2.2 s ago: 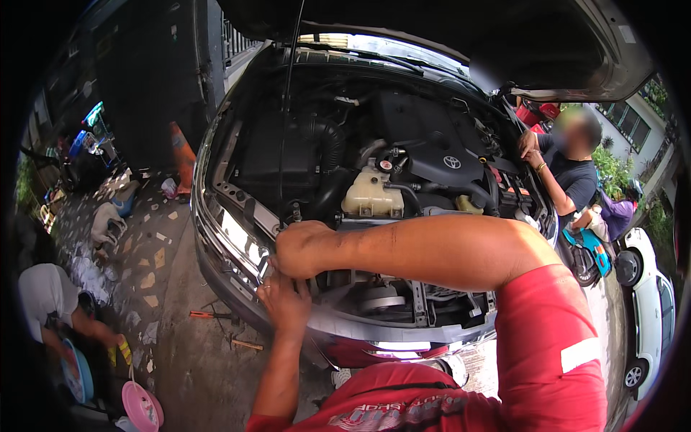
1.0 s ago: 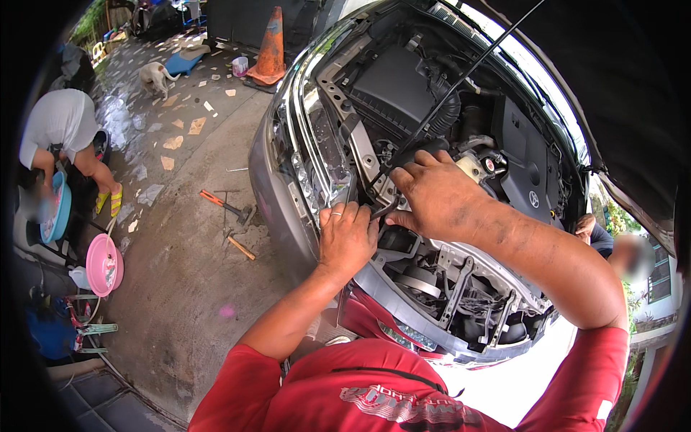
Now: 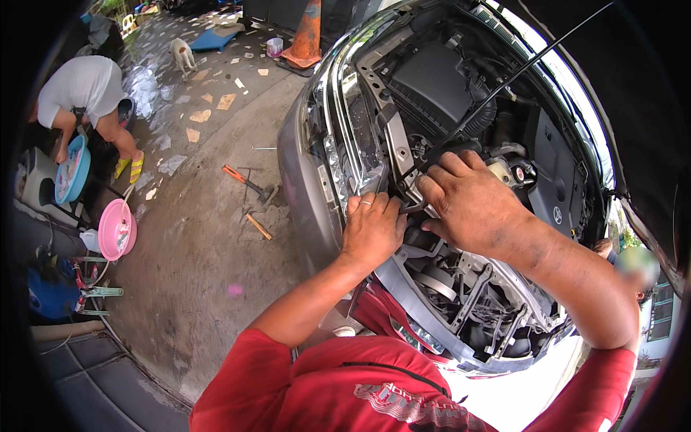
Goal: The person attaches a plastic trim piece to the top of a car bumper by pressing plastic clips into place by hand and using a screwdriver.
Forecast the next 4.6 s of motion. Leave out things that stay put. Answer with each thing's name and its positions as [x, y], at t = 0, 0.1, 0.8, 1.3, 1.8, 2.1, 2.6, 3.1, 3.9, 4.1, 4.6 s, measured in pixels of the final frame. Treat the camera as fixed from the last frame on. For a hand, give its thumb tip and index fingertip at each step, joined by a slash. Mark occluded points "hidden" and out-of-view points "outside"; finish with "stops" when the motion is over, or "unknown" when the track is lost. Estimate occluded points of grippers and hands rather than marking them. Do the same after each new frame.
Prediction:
metal wrench: [413, 210] [416, 211] [411, 209] [413, 207] hidden hidden hidden [505, 360] [538, 346] stops
left hand: [402, 217]/[396, 210] [404, 218]/[399, 211] [403, 218]/[398, 211] [400, 217]/[394, 209] [390, 212]/[382, 208] [378, 211]/[375, 199] [445, 270]/[452, 253] [508, 360]/[506, 349] [476, 373]/[500, 361] [479, 373]/[500, 364] [459, 349]/[474, 335]
right hand: [426, 202]/[435, 192] [436, 208]/[436, 193] [430, 221]/[428, 200] [421, 203]/[442, 190] [411, 213]/[427, 212] [398, 199]/[412, 192] [508, 237]/[493, 231] [504, 365]/[511, 358] [535, 348]/[539, 343] stops

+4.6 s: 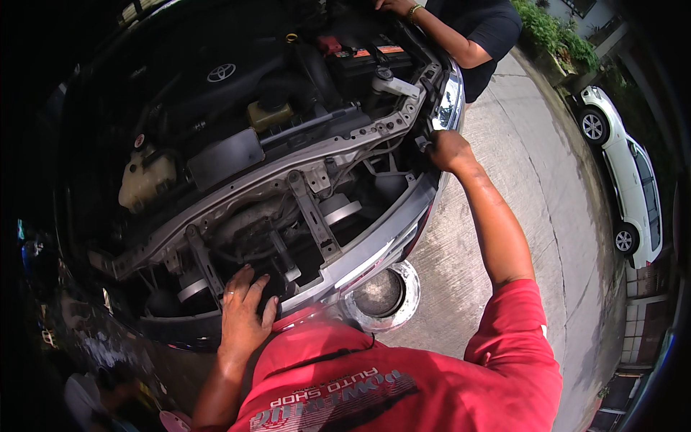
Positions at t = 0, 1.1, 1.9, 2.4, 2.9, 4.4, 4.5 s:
metal wrench: [430, 148] [462, 132] [433, 131] [446, 140] [454, 137] [428, 128] [433, 130]
left hand: [272, 303]/[265, 279] [222, 314]/[212, 296] [432, 151]/[422, 143] [432, 149]/[430, 150] [440, 148]/[438, 150] [432, 141]/[430, 133] [432, 145]/[427, 140]
right hand: [428, 150]/[433, 143] [461, 94]/[456, 101] [436, 114]/[424, 124] [452, 116]/[451, 115] [462, 130]/[467, 130] [440, 126]/[444, 124] [443, 112]/[447, 120]

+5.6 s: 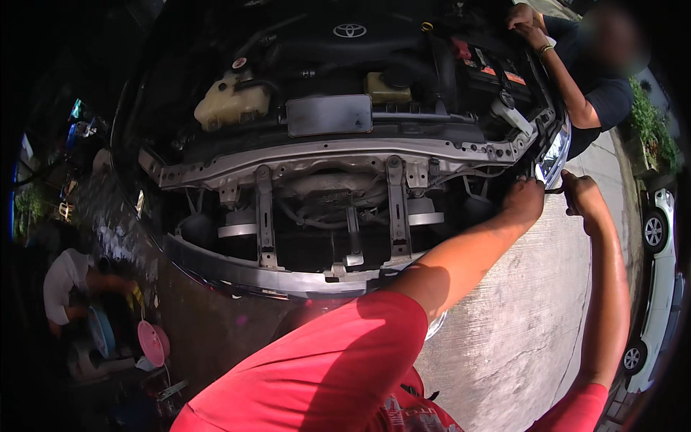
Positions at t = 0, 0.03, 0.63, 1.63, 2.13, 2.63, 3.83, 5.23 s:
metal wrench: [554, 191] [551, 190] [553, 191] [556, 196] [551, 187] [551, 190] [394, 238] [143, 308]
smartphone: [329, 114] [329, 114] [329, 114] [329, 114] [329, 114] [329, 114] [329, 114] [106, 244]
left hand: [534, 193]/[536, 190] [534, 193]/[536, 191] [534, 196]/[535, 194] [537, 196]/[539, 198] [534, 190]/[536, 192] [535, 194]/[538, 195] [379, 277]/[383, 273] [144, 314]/[143, 306]
right hand: [563, 174]/[564, 194] [563, 178]/[567, 189] [561, 188]/[565, 209] [561, 198]/[570, 194] [554, 192]/[560, 183] [560, 200]/[563, 189] [503, 248]/[498, 234] [103, 246]/[116, 224]

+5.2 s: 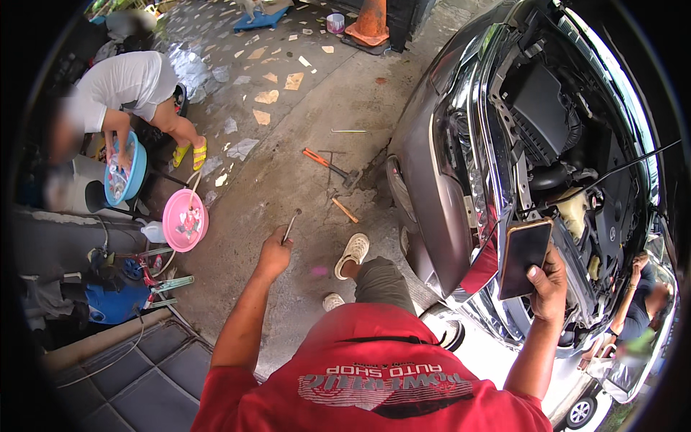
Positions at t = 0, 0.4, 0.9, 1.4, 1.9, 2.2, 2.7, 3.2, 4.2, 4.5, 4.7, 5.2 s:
metal wrench: [288, 230] [325, 162] hidden hidden hidden hidden hidden hidden hidden hidden hidden hidden
smartphone: [525, 259] [469, 194] [395, 118] [358, 72] [420, 39] hidden hidden hidden [290, 33] [291, 33] [285, 24] hidden
long black plastic trim panel: [402, 22] [402, 22] [402, 22] [402, 22] [402, 22] [402, 22] [399, 30] [412, 35] [393, 58] [391, 54] [394, 50] [388, 61]
left hand: [288, 240]/[288, 226] [323, 168]/[315, 158] [236, 187]/[234, 188] [267, 79]/[266, 80] outside outside outside outside outside outside outside outside
right hand: [533, 267]/[532, 244] [478, 205]/[479, 196] [400, 112]/[404, 117] [356, 51]/[356, 73] [416, 23]/[424, 38] [403, 61]/[412, 85] [413, 23]/[421, 44] [338, 11]/[342, 31] [306, 19]/[300, 43] [302, 24]/[302, 37] [304, 23]/[303, 30] [285, 25]/[287, 39]

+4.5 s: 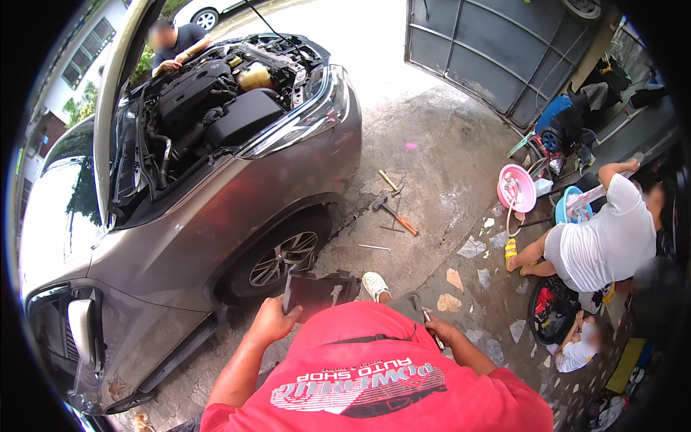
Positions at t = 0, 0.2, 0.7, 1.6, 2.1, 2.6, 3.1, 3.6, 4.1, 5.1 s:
smartphone: [432, 328] [438, 342] hidden hidden hidden hidden hidden hidden hidden hidden
long black plastic trim panel: [321, 293] [316, 296] [328, 284] [340, 280] [334, 285] [323, 278] [324, 297] [329, 310] [326, 309] [324, 272]
left hand: [300, 310]/[295, 307] [296, 313]/[291, 311] [321, 295]/[313, 293] [349, 263]/[339, 264] [331, 272]/[322, 274] [298, 271]/[292, 274] [289, 286]/[285, 284] [291, 304]/[289, 299] [285, 306]/[284, 301] [301, 263]/[294, 263]
right hand: [422, 326]/[419, 318] [419, 325]/[418, 326] [444, 311]/[438, 306] [471, 305]/[467, 302] [467, 280]/[463, 276] [499, 240]/[495, 240] [463, 260]/[462, 262] [390, 180]/[386, 154] [355, 152]/[358, 132] [357, 159]/[355, 136]

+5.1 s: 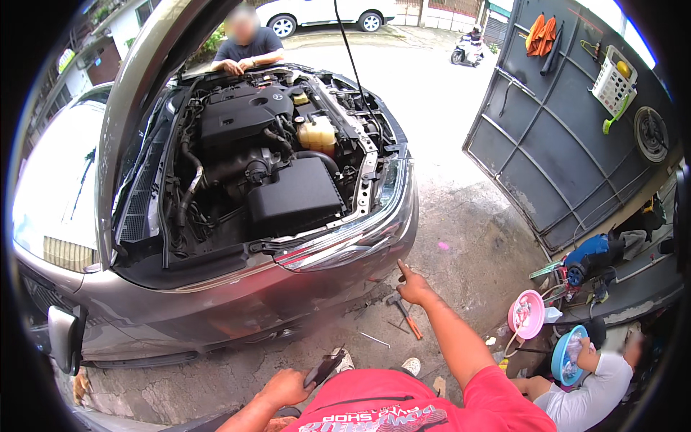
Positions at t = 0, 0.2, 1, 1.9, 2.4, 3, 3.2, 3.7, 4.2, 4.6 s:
long black plastic trim panel: [325, 367] [359, 362] [500, 341] [521, 331] [537, 273] [552, 235] [552, 232] [530, 162] [463, 93] [438, 81]
left hand: [316, 387]/[307, 379] [356, 381]/[344, 369] [479, 361]/[498, 330] [372, 288]/[375, 256] [386, 291]/[368, 263] [433, 300]/[420, 299] [436, 285]/[423, 284] [514, 182]/[500, 173] [475, 130]/[458, 112] [443, 107]/[434, 108]
right hand: [400, 286]/[405, 257] [425, 316]/[429, 293] [523, 331]/[515, 325] [547, 313]/[540, 307] [552, 261]/[546, 259] [567, 219]/[561, 214] [567, 218]/[561, 214] [532, 161]/[529, 155] [457, 99]/[458, 96] [449, 98]/[444, 95]

